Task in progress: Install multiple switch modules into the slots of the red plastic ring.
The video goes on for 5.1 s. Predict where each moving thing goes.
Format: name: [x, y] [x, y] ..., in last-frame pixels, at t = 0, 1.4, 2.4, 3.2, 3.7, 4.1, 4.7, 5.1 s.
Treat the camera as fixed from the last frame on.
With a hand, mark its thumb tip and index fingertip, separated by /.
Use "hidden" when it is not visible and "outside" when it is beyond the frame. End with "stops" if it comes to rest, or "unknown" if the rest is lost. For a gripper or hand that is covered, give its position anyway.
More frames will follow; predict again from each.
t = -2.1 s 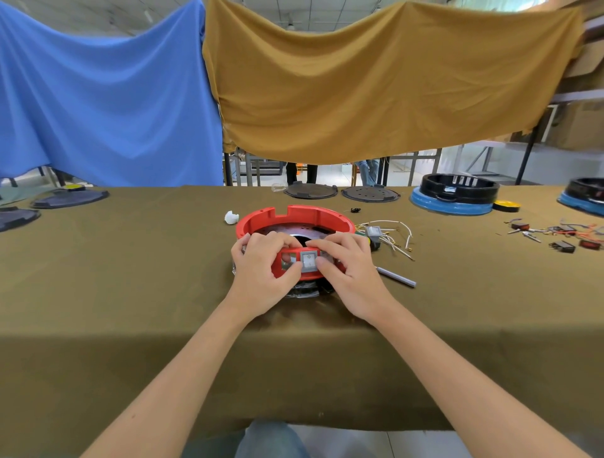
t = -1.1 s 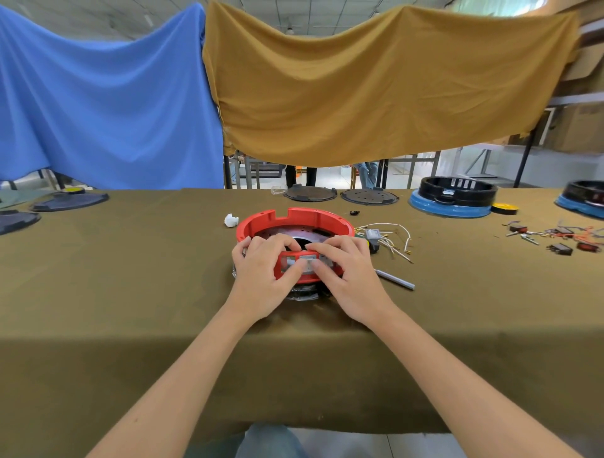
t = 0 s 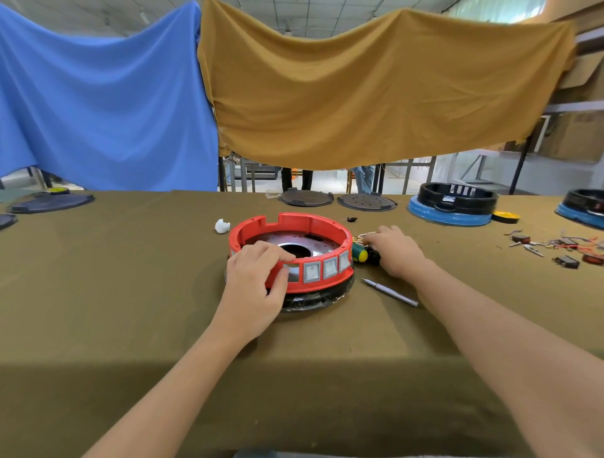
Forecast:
left hand: [283, 268]/[293, 260] [287, 262]/[291, 253] [303, 271]/[298, 264] [284, 261]/[294, 258] [286, 264]/[294, 259] [289, 270]/[295, 260] [308, 273]/[299, 259] [301, 268]/[296, 259]
right hand: [381, 254]/[362, 235] [305, 283]/[314, 261] [309, 271]/[301, 259] [311, 274]/[312, 269] [308, 277]/[309, 280] [313, 278]/[307, 277] [322, 272]/[318, 271] [317, 270]/[313, 272]

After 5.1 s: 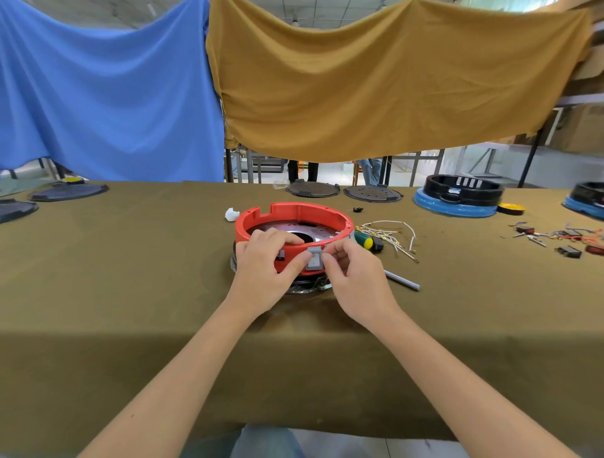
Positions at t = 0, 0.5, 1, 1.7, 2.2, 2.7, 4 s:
left hand: [309, 251]/[305, 243] [311, 252]/[306, 245] [309, 252]/[306, 246] [306, 250]/[303, 248] [304, 250]/[303, 247] [302, 262]/[305, 248] [302, 254]/[303, 247]
right hand: [325, 254]/[321, 256] [320, 257]/[316, 251] [324, 247]/[321, 237] [321, 245]/[312, 241] [320, 245]/[311, 242] [318, 248]/[311, 239] [311, 250]/[311, 243]

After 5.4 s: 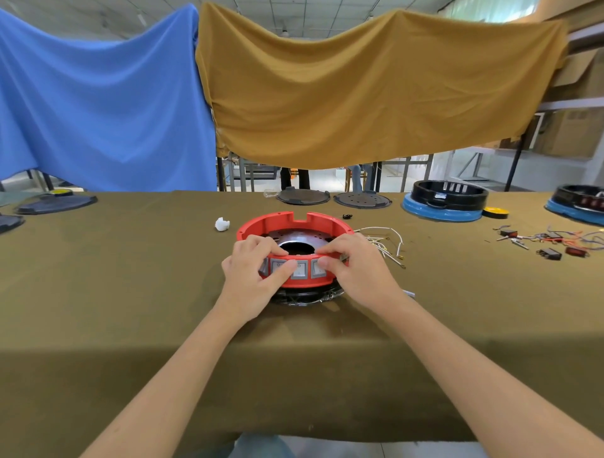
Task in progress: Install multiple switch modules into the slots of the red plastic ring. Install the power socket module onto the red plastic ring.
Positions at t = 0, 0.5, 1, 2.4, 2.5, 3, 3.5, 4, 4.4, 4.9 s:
red plastic ring housing: [296, 256] [294, 254] [292, 254] [301, 276] stops
grey rocker switch module: [280, 269] [276, 267] [260, 266] [270, 298] [271, 299] hidden hidden hidden [269, 304] [269, 304]
black power socket module: hidden [368, 249] [368, 249] [351, 201] [343, 191] [311, 185] [316, 186] [302, 194] [304, 203] [300, 212]
left hand: [292, 261]/[287, 258] [270, 249]/[279, 247] [272, 246]/[278, 244] [250, 248]/[259, 235] [257, 232]/[261, 230] [274, 226]/[288, 222] [276, 224]/[284, 217] [300, 201]/[299, 199] [294, 204]/[299, 209] [296, 209]/[296, 214]
right hand: [320, 256]/[315, 247] [293, 259]/[305, 242] [306, 259]/[308, 241] [358, 199]/[340, 194] [347, 188]/[334, 188] [311, 193]/[303, 182] [316, 192]/[313, 180] [304, 197]/[308, 190] [308, 198]/[307, 199] [305, 209]/[306, 208]

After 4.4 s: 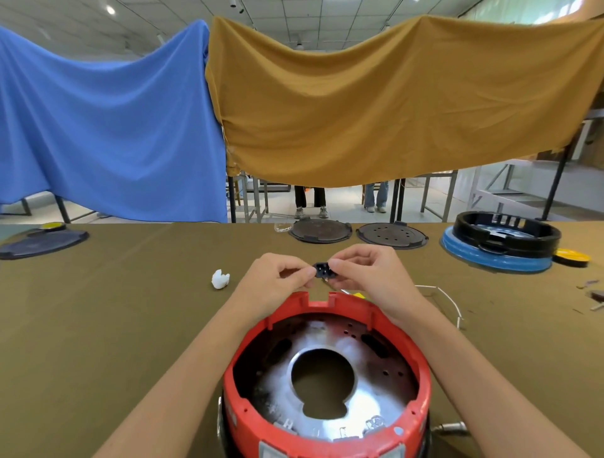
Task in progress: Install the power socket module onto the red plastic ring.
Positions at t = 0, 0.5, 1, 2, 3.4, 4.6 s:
black power socket module: [324, 270] [319, 284] [318, 288] [319, 291] [325, 266] [325, 281]
left hand: [311, 271]/[317, 279] [313, 278]/[313, 285] [310, 281]/[308, 287] [313, 283]/[314, 284] [318, 277]/[319, 258] [312, 277]/[313, 284]
right hand: [330, 264]/[329, 265] [326, 279]/[327, 278] [322, 283]/[326, 284] [322, 283]/[319, 280] [322, 269]/[321, 255] [328, 266]/[320, 279]

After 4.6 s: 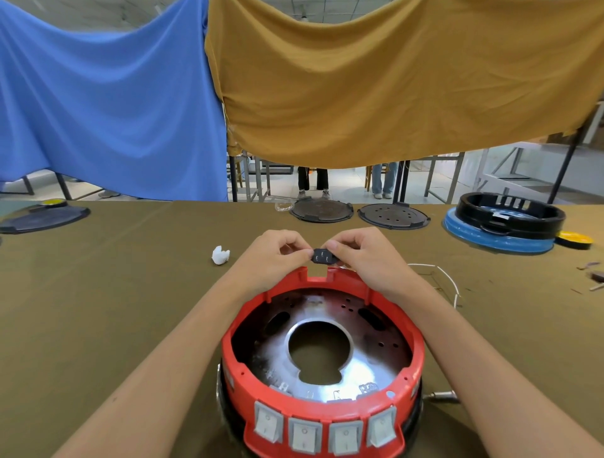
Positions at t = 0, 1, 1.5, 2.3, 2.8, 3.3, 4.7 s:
black power socket module: [324, 256] [323, 240] [317, 255] [317, 266] [317, 270] [317, 274] [317, 277]
left hand: [310, 252]/[311, 259] [310, 248]/[325, 229] [304, 252]/[311, 246] [303, 259]/[311, 257] [312, 255]/[315, 255] [316, 263]/[322, 265] [312, 270]/[316, 265]
right hand: [327, 241]/[319, 253] [324, 245]/[328, 231] [328, 248]/[320, 247] [328, 259]/[319, 258] [323, 259]/[319, 263] [314, 262]/[313, 268] [319, 268]/[317, 271]

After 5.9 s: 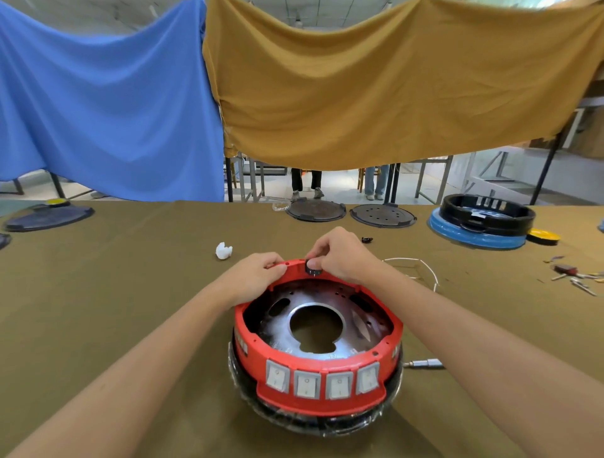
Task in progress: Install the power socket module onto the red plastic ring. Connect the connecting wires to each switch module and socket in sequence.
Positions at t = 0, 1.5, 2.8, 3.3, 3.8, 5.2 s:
red plastic ring housing: [317, 341] [302, 301] [297, 296] [309, 294] stops
grey rocker switch module: [277, 376] [240, 331] [254, 319] [274, 316] stops
black power socket module: [313, 268] [311, 233] [307, 241] stops
white connecting wire: [420, 261] [420, 261] [420, 261] [392, 254] [423, 247] [411, 246]
left hand: [284, 265]/[287, 273] [233, 277]/[242, 277] [252, 280]/[256, 270] [276, 295]/[276, 274] [276, 294]/[281, 277] [457, 242]/[419, 241]
right hand: [307, 262]/[305, 262] [365, 279]/[363, 260] [416, 267]/[412, 255] [397, 277]/[396, 247] [427, 251]/[421, 253] [405, 259]/[403, 265]

